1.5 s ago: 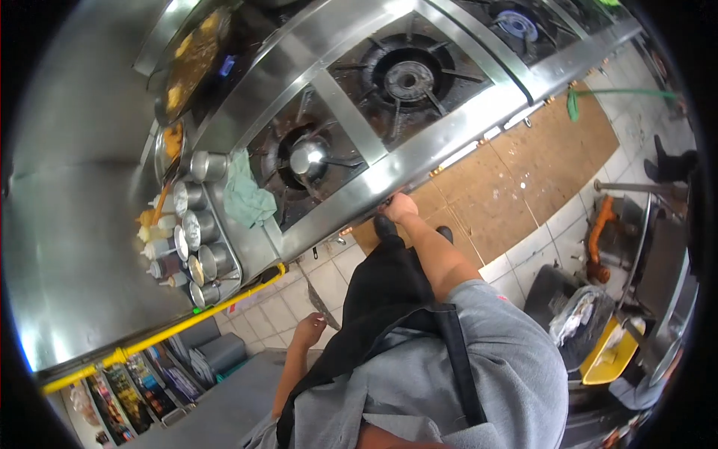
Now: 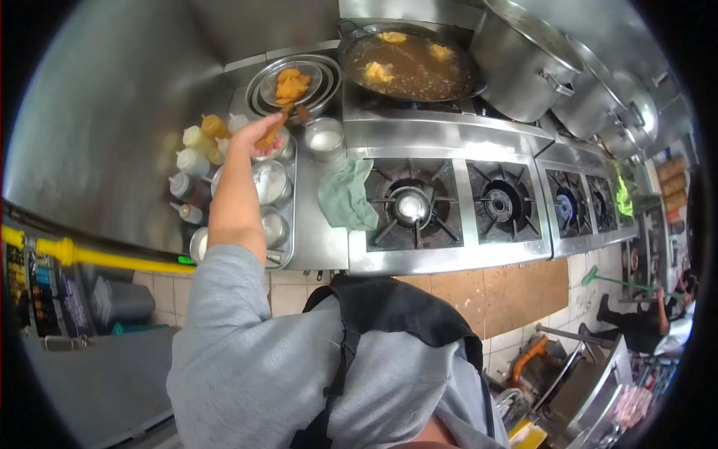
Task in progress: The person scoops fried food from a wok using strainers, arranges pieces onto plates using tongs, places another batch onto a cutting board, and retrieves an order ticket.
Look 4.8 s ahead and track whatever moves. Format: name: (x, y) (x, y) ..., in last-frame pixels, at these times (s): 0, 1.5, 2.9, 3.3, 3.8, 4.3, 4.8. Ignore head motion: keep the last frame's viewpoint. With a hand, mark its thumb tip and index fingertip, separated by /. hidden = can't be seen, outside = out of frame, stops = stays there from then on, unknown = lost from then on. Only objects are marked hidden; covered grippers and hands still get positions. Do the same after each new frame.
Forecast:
wire strainer with wooden handle: (289, 94) (593, 292) (660, 240) (663, 233) (664, 236) (660, 236) (658, 220)
left hand: (281, 114)/(280, 126) (527, 341)/(525, 329) (653, 243)/(651, 243) (659, 236)/(656, 236) (659, 241)/(657, 241) (655, 236)/(653, 237) (653, 220)/(651, 222)
right hand: (460, 347)/(460, 348) (491, 383)/(490, 381) (647, 301)/(646, 302) (644, 293)/(643, 294) (663, 273)/(662, 273) (670, 213)/(670, 213) (654, 150)/(654, 145)

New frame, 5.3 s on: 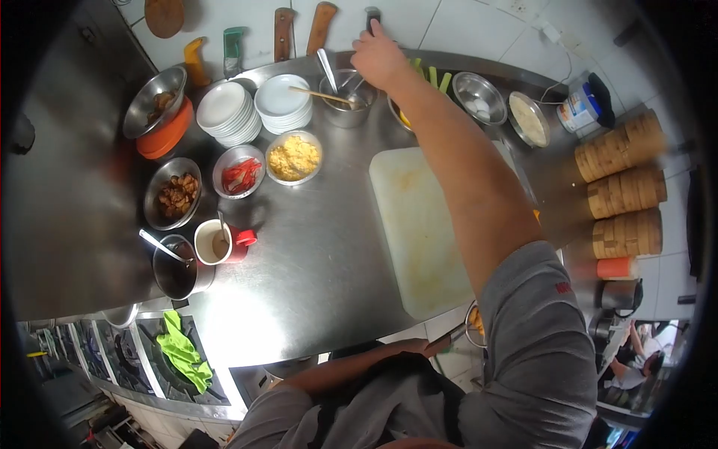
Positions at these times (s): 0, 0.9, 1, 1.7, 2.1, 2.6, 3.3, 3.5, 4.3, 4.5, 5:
wire strainer with wooden handle: (473, 326) (542, 354) (549, 359) (588, 330) (592, 322) (584, 349) (563, 360) (563, 362) (573, 353) stops
metal tongs: (352, 79) (576, 370) (563, 408) (570, 346) (565, 361) (578, 351) (549, 348) (549, 351) (576, 377) (572, 377) (579, 377)
white rectangular plate: (583, 352) (583, 352) (583, 352) (584, 353) (578, 373) stops
golden fried food piece: hidden hidden hidden hidden hidden hidden (557, 349) (557, 352) (588, 364) (585, 363) (586, 370)
left hand: (429, 361)/(427, 350) (476, 385)/(476, 375) (490, 391)/(488, 381) (553, 380)/(547, 369) (557, 384)/(554, 372) (546, 418)/(540, 408) (514, 426)/(511, 417) (510, 428)/(508, 418) (530, 416)/(527, 408) stops
right hand: (368, 62)/(367, 60) (575, 401)/(579, 395) (558, 425)/(558, 425) (575, 364)/(581, 358) (568, 379)/(576, 375) (592, 375)/(590, 369) (570, 371)/(568, 367) (570, 374)/(569, 370) (580, 390)/(576, 388) (576, 390)/(572, 388) (585, 387)/(582, 393)

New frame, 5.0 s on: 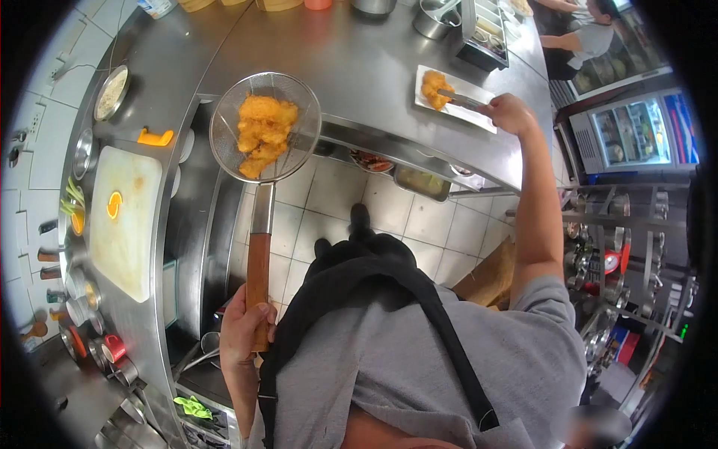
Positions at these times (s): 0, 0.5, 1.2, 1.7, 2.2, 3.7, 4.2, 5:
wire strainer with wooden handle: (266, 146) (257, 153) (244, 159) (248, 169) hidden (286, 138) (282, 140) (262, 152)
metal tongs: (464, 101) (474, 99) (390, 74) (295, 105) (281, 112) (475, 118) (485, 114) (330, 114)
golden fried food piece: hidden hidden hidden (235, 130) (246, 120) (454, 84) (451, 93) (451, 93)
left hand: (266, 301)/(266, 289) (263, 310)/(263, 293) (260, 310)/(259, 292) (264, 316)/(265, 299) unknown
right hand: (480, 104)/(494, 115) (489, 96)/(505, 105) (419, 92)/(423, 73) (317, 105)/(326, 98) (309, 118)/(313, 104) (491, 135)/(486, 135) (499, 130)/(497, 133) (353, 118)/(350, 101)

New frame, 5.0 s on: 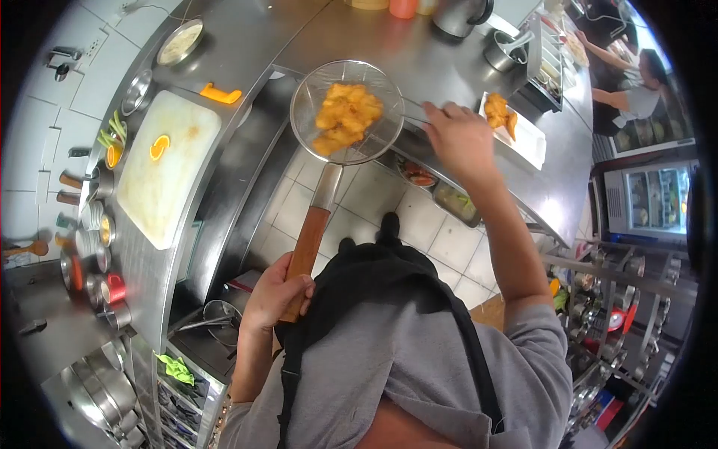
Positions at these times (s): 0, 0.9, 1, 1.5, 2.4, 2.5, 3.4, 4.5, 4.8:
wire strainer with wooden handle: (342, 130) (387, 124) (392, 122) (387, 120) (363, 127) (366, 129) (364, 121) (348, 124) (344, 125)
metal tongs: (413, 113) (466, 111) (526, 135) (531, 151) (412, 120) (420, 119) (558, 140) (546, 127) (523, 74)
golden fried food piece: hidden (428, 72) (500, 85) (518, 125) stops
golden fried food piece: hidden hidden hidden hidden (389, 109) (395, 110) (543, 134) (527, 134) (525, 131)
golden fried food piece: hidden hidden hidden hidden hidden hidden (359, 106) (342, 110) (337, 110)
left hand: (310, 276)/(312, 261) (324, 271)/(327, 253) (327, 268)/(330, 250) (325, 266)/(328, 249) (312, 274)/(315, 259) (312, 277)/(316, 262) (312, 270)/(315, 254) (305, 272)/(308, 257) (305, 271)/(309, 254)
right hand: (432, 122)/(433, 107) (490, 141)/(490, 130) (536, 158)/(540, 148) (539, 167)/(542, 169) (448, 129)/(435, 112) (457, 126)/(441, 110) (574, 146)/(576, 148) (562, 130)/(569, 138) (546, 93)/(545, 82)

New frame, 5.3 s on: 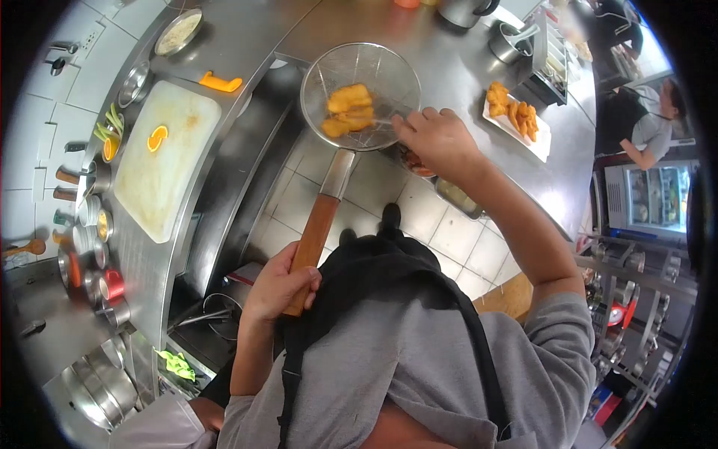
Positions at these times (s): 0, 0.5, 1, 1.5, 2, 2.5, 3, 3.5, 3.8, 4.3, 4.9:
wire strainer with wooden handle: (356, 114) (383, 111) (380, 113) (372, 111) (372, 111) (372, 111) (367, 115) (370, 114) (373, 111) (405, 102) (423, 94)
metal tongs: (381, 121) (444, 112) (564, 135) (553, 129) (556, 145) (565, 103) (384, 105) (390, 107) (412, 96) (457, 87) (582, 153)
golden fried food piece: (349, 121) (404, 111) (550, 126) (540, 133) stops
golden fried food piece: (349, 98) (373, 92) (371, 97) (364, 97) (362, 96) (363, 95) (359, 99) (366, 92) (376, 85) (421, 68) (561, 137)
left hand: (316, 267)/(319, 249) (327, 273)/(329, 251) (325, 266)/(328, 249) (323, 265)/(324, 248) (322, 261)/(323, 245) (321, 263)/(324, 250) (325, 265)/(329, 249) (325, 272)/(328, 255) (325, 271)/(328, 253) (342, 259)/(344, 241) (352, 240)/(354, 221)
right hand: (418, 139)/(404, 122) (484, 130)/(481, 117) (580, 144)/(582, 140) (569, 132)/(576, 133) (569, 152)/(576, 152) (585, 125)/(592, 125) (419, 133)/(407, 111) (418, 125)/(414, 108) (436, 116)/(439, 101) (477, 114)/(471, 108) (595, 170)/(591, 168)

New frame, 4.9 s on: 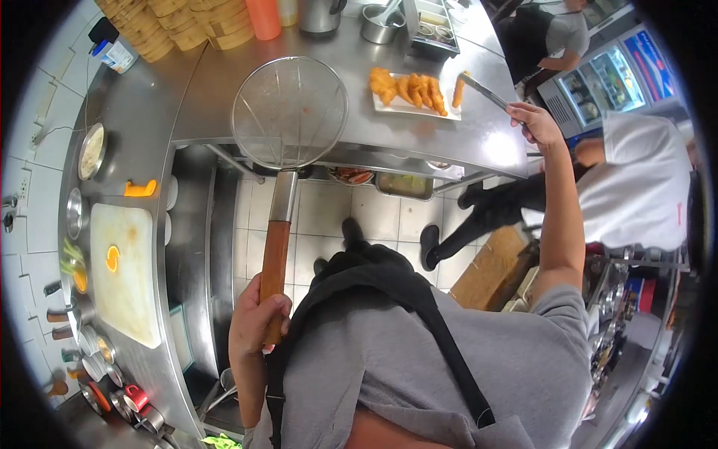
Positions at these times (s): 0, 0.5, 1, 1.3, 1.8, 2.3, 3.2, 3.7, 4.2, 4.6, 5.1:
wire strainer with wooden handle: (289, 131) (272, 136) (266, 137) (269, 143) (269, 145) (282, 145) (270, 149) (258, 154) (221, 211) (226, 366) outside
metal tongs: (489, 94) (471, 87) (469, 77) (464, 87) (476, 102) (477, 115) (401, 102) (409, 111) (336, 127) (257, 221) (265, 409)
left hand: (283, 294)/(281, 275) (282, 294)/(280, 281) (279, 293)/(278, 279) (281, 302)/(280, 286) (282, 306)/(279, 288) (286, 306)/(284, 290) (276, 317)/(274, 297) (265, 319)/(264, 301) (300, 343)/(293, 320) (345, 406)/(329, 389) outside
right hand: (510, 104)/(507, 103) (486, 88)/(487, 90) (486, 77)/(491, 82) (483, 86)/(490, 88) (498, 110)/(493, 97) (497, 128)/(494, 115) (417, 117)/(421, 113) (426, 127)/(430, 123) (362, 143)/(360, 124) (286, 223)/(276, 204) (275, 404)/(260, 400)

